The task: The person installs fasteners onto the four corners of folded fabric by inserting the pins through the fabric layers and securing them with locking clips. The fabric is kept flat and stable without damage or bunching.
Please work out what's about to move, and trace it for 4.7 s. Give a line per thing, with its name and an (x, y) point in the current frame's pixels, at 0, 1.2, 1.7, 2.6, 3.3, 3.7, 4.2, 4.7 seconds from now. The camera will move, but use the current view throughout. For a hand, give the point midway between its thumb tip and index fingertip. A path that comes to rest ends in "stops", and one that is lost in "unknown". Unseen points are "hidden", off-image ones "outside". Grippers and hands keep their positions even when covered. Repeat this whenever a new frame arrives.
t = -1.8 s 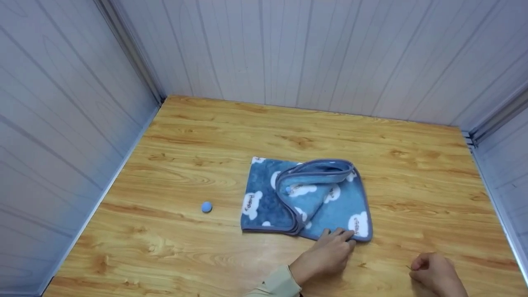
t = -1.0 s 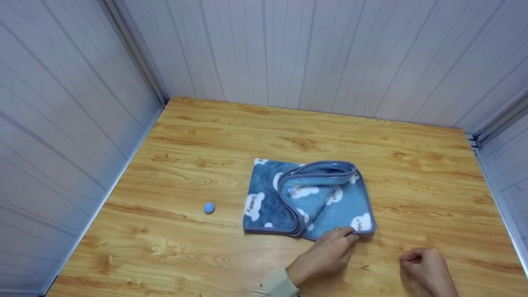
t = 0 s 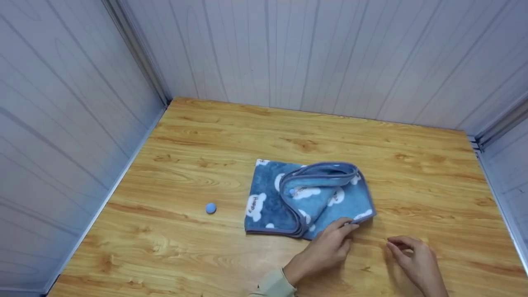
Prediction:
left hand: (352, 231) (347, 218) (349, 220) (347, 227) (304, 209) (286, 202) (263, 199) (243, 196)
right hand: (384, 240) (361, 219) (356, 217) stops

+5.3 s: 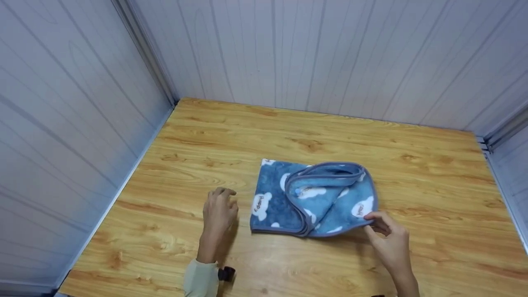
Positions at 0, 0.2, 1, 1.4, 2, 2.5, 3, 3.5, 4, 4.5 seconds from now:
round blue fastener clip: hidden hidden (221, 205) (221, 207) (233, 205) (249, 199) (267, 196) (281, 197) (292, 200) (305, 203)
left hand: (233, 197) (228, 199) (222, 204) (223, 205) (235, 202) (251, 197) (267, 195) (281, 196) (294, 200) (305, 203)

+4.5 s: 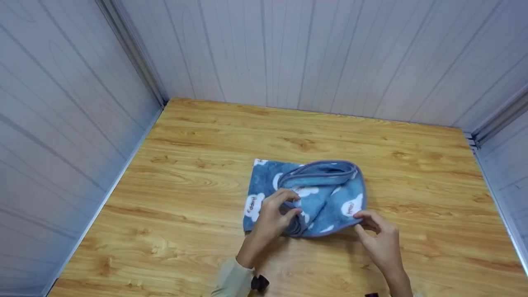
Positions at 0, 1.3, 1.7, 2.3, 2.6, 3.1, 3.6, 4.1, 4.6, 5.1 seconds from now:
blue fleece blanket with white bears: (305, 197) (303, 196) (303, 195) (303, 194) (303, 194) (303, 194) (302, 194) (301, 193) (298, 193) (294, 194)
round blue fastener clip: (297, 203) (317, 210) (324, 213) (332, 214) (332, 214) (335, 219) (336, 218) hidden hidden hidden
left hand: (298, 203) (319, 210) (326, 213) (334, 215) (335, 215) (338, 219) (339, 218) (331, 213) (311, 198) (285, 188)
right hand: (352, 219) (351, 219) (349, 218) (348, 219) (348, 220) (346, 221) (344, 220) (335, 213) (331, 192) (307, 180)

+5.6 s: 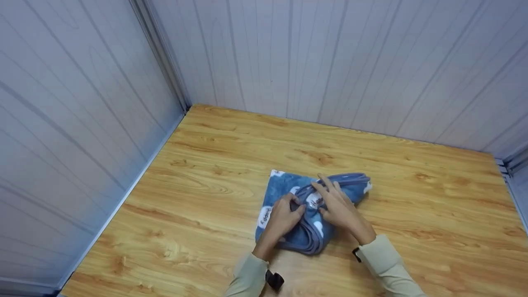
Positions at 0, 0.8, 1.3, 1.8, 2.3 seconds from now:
blue fleece blanket with white bears: (309, 209) (309, 208) (312, 211) (316, 212) (322, 219)
left hand: (300, 202) (301, 200) (321, 206) (352, 230) (370, 264)
right hand: (314, 193) (311, 196) (332, 198) (364, 219) (382, 251)

